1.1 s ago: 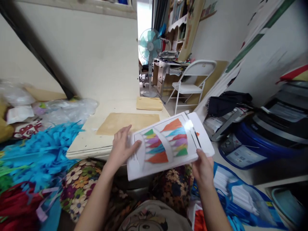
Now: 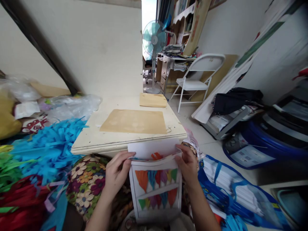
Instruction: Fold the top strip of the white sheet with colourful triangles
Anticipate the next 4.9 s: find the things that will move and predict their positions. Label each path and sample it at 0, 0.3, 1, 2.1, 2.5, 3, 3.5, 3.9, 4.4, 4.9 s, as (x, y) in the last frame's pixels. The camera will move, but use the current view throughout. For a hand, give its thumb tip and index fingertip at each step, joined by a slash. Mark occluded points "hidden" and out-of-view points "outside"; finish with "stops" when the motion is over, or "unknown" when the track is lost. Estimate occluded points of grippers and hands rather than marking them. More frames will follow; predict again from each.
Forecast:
white paper packet with colourful triangles: (156, 183) (158, 183) (159, 184) (161, 180) (160, 182) (159, 183) (161, 185) stops
left hand: (129, 160)/(135, 155) (138, 163)/(136, 159) (137, 160)/(137, 156) (150, 149)/(150, 147) (150, 147)/(150, 148) (150, 160)/(156, 152) (155, 159)/(157, 153) (153, 157)/(158, 153) (150, 153)/(156, 151) (146, 155)/(149, 155)
right hand: (176, 154)/(177, 147) (182, 156)/(181, 155) (183, 153)/(182, 154) (176, 149)/(178, 143) (175, 148)/(176, 148) (176, 159)/(173, 155) (176, 158)/(173, 152) (177, 155)/(171, 152) (179, 152)/(173, 150) (185, 152)/(182, 153)

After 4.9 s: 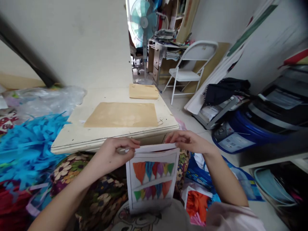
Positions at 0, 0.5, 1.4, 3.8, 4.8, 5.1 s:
white paper packet with colourful triangles: (152, 178) (153, 178) (155, 180) outside stops
glossy tan sticker sheet: (123, 114) (123, 114) (123, 114) (115, 114) (140, 136) (135, 132)
left hand: (135, 150)/(139, 149) (142, 160)/(146, 150) (151, 158)/(150, 152) (99, 118)/(92, 117) (111, 159)/(117, 146) (114, 160)/(119, 148)
right hand: (175, 144)/(173, 145) (178, 144)/(171, 143) (185, 152)/(179, 151) (113, 121)/(113, 115) (135, 149)/(134, 140) (124, 150)/(124, 140)

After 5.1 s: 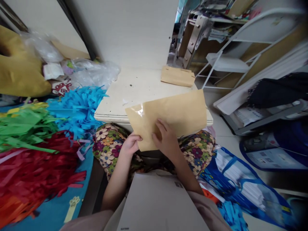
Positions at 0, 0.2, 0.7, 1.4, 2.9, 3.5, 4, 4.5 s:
white paper packet with colourful triangles: (159, 207) (159, 207) (159, 207) (159, 207) (159, 207) (159, 207) (154, 205) (161, 170)
glossy tan sticker sheet: (167, 118) (168, 119) (169, 120) (167, 121) (171, 117) (153, 82) (155, 92) (155, 92)
left hand: (143, 139)/(147, 129) (146, 133)/(149, 128) (145, 132)/(146, 128) (143, 129)/(144, 128) (143, 131)/(144, 130) (135, 90)/(134, 88) unknown
right hand: (153, 133)/(154, 123) (149, 134)/(152, 123) (153, 132)/(151, 131) (153, 134)/(151, 132) (153, 137)/(152, 139) (164, 150)/(167, 141) outside/(173, 210) (189, 163)/(190, 141)

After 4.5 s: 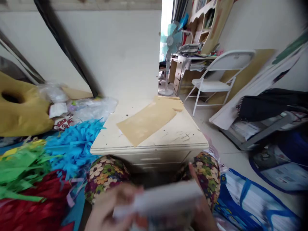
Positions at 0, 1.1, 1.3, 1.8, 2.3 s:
white paper packet with colourful triangles: (161, 210) (161, 197) stops
left hand: (136, 184)/(139, 179) (156, 167)/(156, 160) stops
right hand: (188, 199)/(188, 168) (165, 161)/(166, 161) (166, 163)/(166, 163) stops

